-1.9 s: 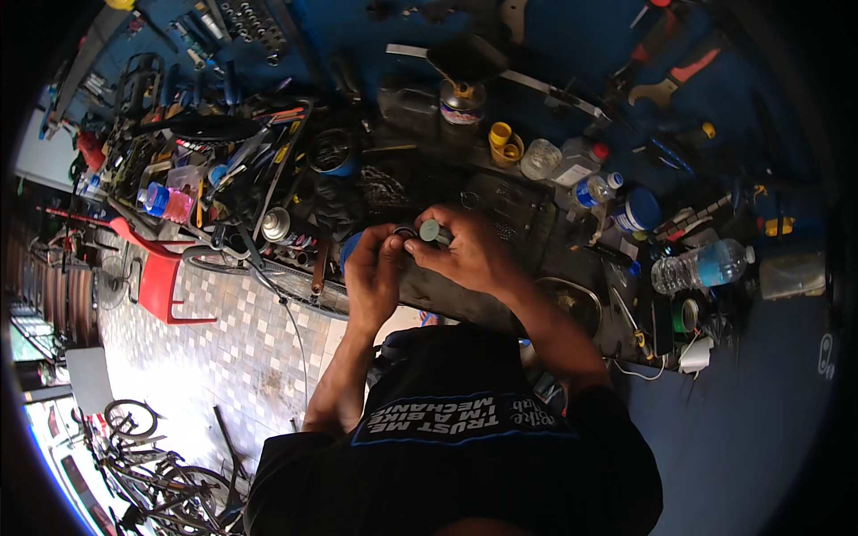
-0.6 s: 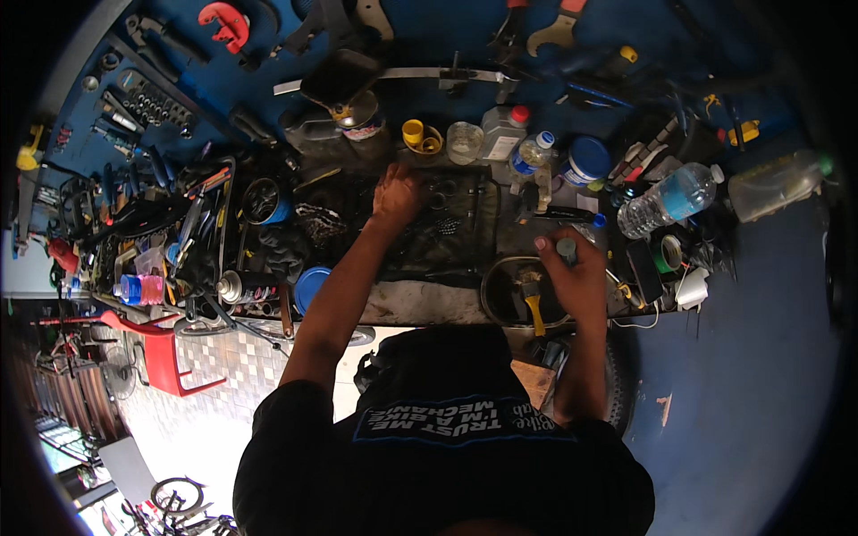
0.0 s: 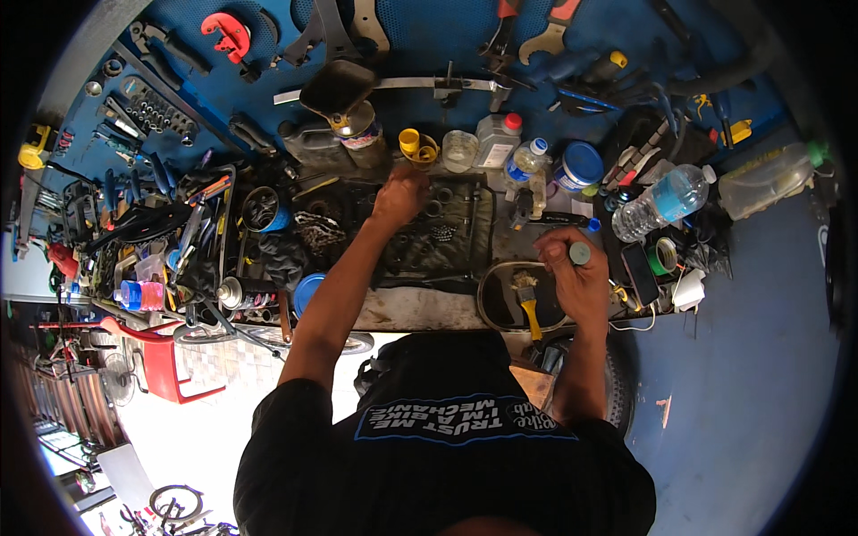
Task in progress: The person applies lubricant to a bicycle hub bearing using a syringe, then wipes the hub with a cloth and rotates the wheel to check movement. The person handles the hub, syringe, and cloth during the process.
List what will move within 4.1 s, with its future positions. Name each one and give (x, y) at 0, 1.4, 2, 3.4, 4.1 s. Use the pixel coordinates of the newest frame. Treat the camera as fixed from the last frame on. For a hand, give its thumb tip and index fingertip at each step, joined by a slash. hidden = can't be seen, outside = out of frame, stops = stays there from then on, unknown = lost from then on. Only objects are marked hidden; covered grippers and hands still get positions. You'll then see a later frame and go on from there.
blue grease syringe: (578, 255) (421, 271) (403, 291) (384, 208) (374, 210)
small round hub bearing: hidden (369, 261) (375, 269) (305, 297) (320, 282)
left hand: (422, 191)/(426, 184) (348, 274)/(367, 263) (361, 269)/(378, 264) (287, 310)/(296, 300) (310, 294)/(315, 285)
right hand: (546, 242)/(539, 246) (554, 247)/(448, 295) (526, 288)/(415, 323) (383, 218)/(386, 205) (346, 234)/(353, 229)

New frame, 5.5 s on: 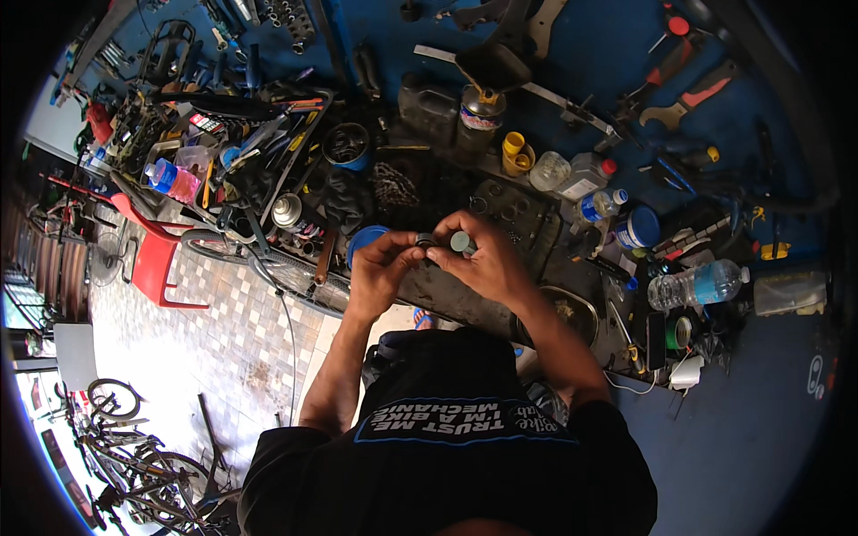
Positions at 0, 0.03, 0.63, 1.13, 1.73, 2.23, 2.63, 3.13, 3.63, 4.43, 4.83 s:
blue grease syringe: (463, 244) (464, 245) (529, 248) (519, 231) (513, 236) (519, 247) (518, 242) (550, 171) (460, 195) (488, 204) (484, 208)
small round hub bearing: (425, 241) (427, 241) (419, 235) (439, 234) (449, 245) (447, 243) (451, 251) (405, 239) (400, 235) (420, 216) (425, 217)
left hand: (418, 249)/(421, 237) (419, 248)/(422, 236) (402, 233)/(416, 235) (421, 238)/(431, 239) (431, 242)/(444, 245) (426, 242)/(443, 242) (429, 248)/(447, 249) (386, 236)/(398, 239) (381, 238)/(391, 238) (401, 219)/(414, 214) (406, 220)/(418, 214)
right hand: (433, 253)/(440, 239) (435, 252)/(441, 237) (539, 242)/(505, 239) (613, 207)/(534, 235) (592, 217)/(494, 248) (605, 227)/(522, 262) (599, 221)/(511, 250) (520, 170)/(524, 161) (463, 205)/(466, 197) (445, 220)/(442, 199) (440, 220)/(437, 198)

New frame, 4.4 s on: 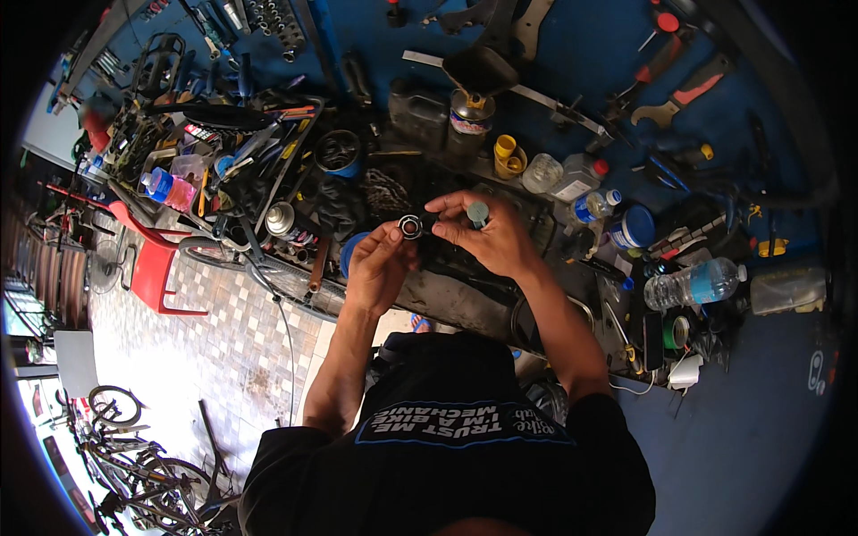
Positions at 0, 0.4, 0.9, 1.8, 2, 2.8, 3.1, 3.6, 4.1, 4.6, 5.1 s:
blue grease syringe: (477, 214) (474, 218) (464, 217) (432, 265) (427, 271) (559, 217) (566, 223) (563, 230) (545, 215) (550, 223) (532, 219)
small round hub bearing: (410, 228) (415, 229) (416, 230) (412, 261) (408, 269) (415, 254) (412, 252) (412, 250) (437, 218) hidden hidden
left hand: (392, 231)/(405, 226) (396, 232)/(408, 226) (405, 236)/(410, 229) (408, 268)/(412, 257) (402, 275)/(406, 264) (404, 254)/(413, 250) (400, 252)/(409, 248) (403, 250)/(411, 246) (434, 226)/(432, 216) (448, 218)/(451, 211) (491, 267)/(483, 244)
right hand: (434, 231)/(432, 210) (430, 231)/(426, 210) (426, 233)/(427, 225) (417, 278)/(426, 262) (416, 283)/(422, 269) (599, 178)/(569, 170) (598, 181)/(572, 171) (600, 180)/(576, 170) (545, 187)/(545, 169) (573, 195)/(567, 177) (555, 191)/(542, 173)

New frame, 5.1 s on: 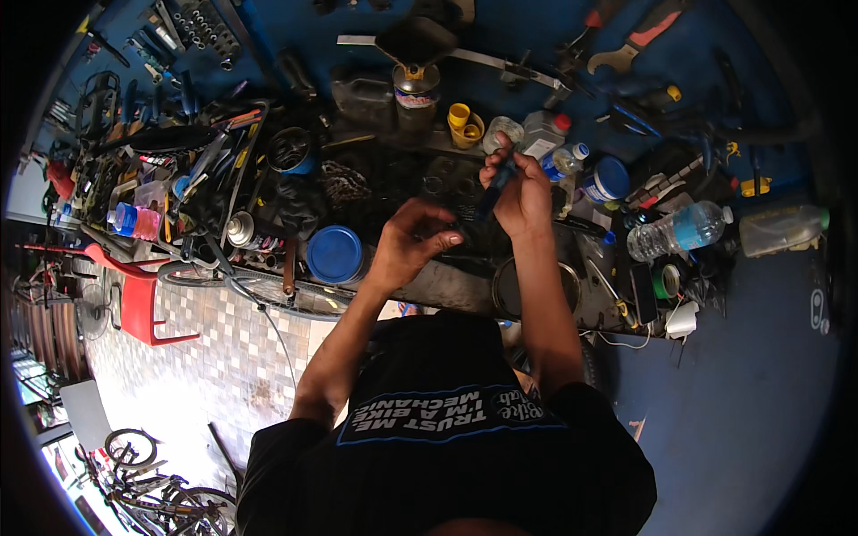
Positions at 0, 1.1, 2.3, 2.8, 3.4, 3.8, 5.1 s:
blue grease syringe: (497, 185) (490, 202) (472, 196) stops
dark grey cloth: hidden hidden (406, 312) (392, 319) (378, 320) (406, 311) (514, 436)
bicycle wheel with knobby tire and disc rotor: (275, 291) (275, 291) (275, 291) (275, 291) (275, 291) (275, 291) (292, 339)
left hand: (459, 241)/(448, 219) (426, 260)/(403, 236) (359, 316)/(366, 324) (367, 344)/(362, 339) (362, 384)/(358, 381) (378, 379)/(372, 373) (326, 341)/(328, 336)
right hand: (517, 153)/(500, 136) (483, 181)/(498, 164) (420, 269)/(405, 266) (415, 309)/(409, 314) (400, 348)/(403, 340) (414, 331)/(416, 320) (499, 438)/(518, 433)

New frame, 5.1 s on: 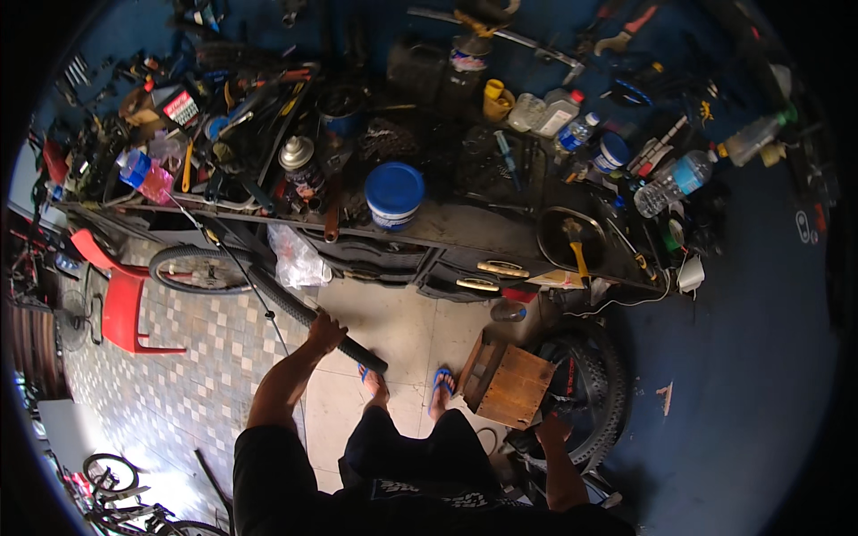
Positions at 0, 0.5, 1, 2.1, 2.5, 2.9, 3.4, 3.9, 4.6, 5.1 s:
dark grey cloth: (547, 418) (526, 370) (533, 354) (480, 316) (498, 287) (465, 278) (432, 333) (448, 267) (529, 278) (490, 320)
bicycle wheel with knobby tire and disc rotor: (311, 315) (394, 369) (443, 331) (445, 284) (436, 283) (428, 283) (418, 269) (411, 266) (404, 267) (400, 265)
left hand: (338, 331)/(340, 326) (306, 427)/(288, 392) unknown
right hand: (529, 425)/(547, 418) (519, 387)/(526, 387) (565, 346)/(545, 331) (499, 289)/(482, 270) (543, 272)/(515, 250) (468, 291)/(481, 253) (446, 315)/(439, 298) (465, 249)/(448, 222) (473, 306)/(465, 280) (532, 280)/(512, 273)

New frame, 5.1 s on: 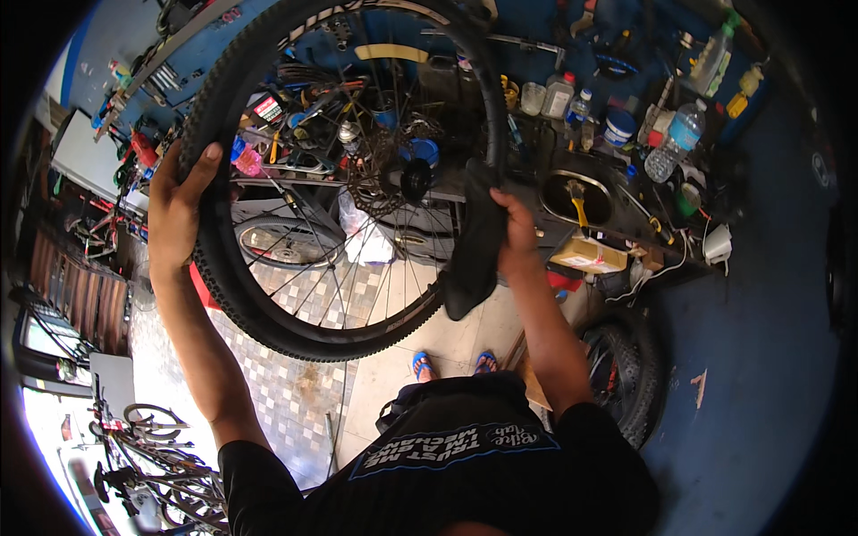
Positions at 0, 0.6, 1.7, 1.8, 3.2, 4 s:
dark grey cloth: (475, 241) (427, 204) (472, 269) (474, 264) (449, 254) (555, 329)
bicycle wheel with knobby tire and disc rotor: (386, 174) (370, 182) (384, 189) (382, 189) (379, 189) (299, 260)
left hand: (215, 144)/(210, 138) (193, 172)/(193, 179) (205, 177)/(199, 163) (204, 177)/(198, 164) (216, 185)/(196, 168) (163, 240)/(159, 186)
right hand: (488, 194)/(473, 190) (442, 226)/(423, 209) (493, 215)/(465, 213) (496, 213)/(468, 210) (453, 218)/(434, 207) (550, 289)/(556, 275)

